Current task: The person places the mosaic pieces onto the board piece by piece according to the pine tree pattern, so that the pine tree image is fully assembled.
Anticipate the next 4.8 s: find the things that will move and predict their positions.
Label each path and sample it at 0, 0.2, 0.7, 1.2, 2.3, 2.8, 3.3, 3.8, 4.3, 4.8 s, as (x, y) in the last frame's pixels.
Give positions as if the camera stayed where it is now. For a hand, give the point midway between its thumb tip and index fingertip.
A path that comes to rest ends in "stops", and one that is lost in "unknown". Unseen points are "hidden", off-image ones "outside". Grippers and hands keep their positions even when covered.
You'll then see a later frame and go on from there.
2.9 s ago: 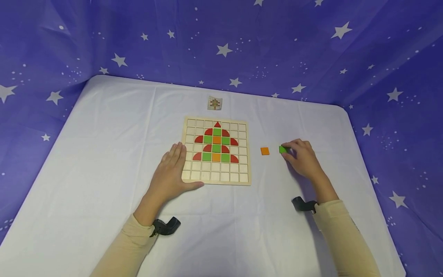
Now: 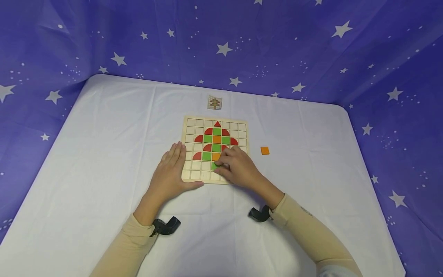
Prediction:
orange square tile: (264, 151) (264, 151) (264, 151) (264, 151) (255, 152) (222, 171) (214, 177) stops
right hand: (214, 170) (214, 170) (224, 161) (263, 149) (255, 155) (222, 173) (214, 180) stops

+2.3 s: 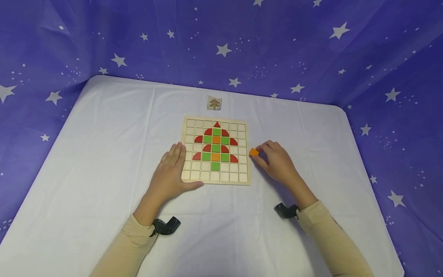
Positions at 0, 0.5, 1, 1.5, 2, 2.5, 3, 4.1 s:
orange square tile: (254, 152) (221, 171) (214, 177) stops
right hand: (255, 156) (222, 173) (213, 180) (215, 180) (215, 182) (214, 180) (215, 181) (208, 181)

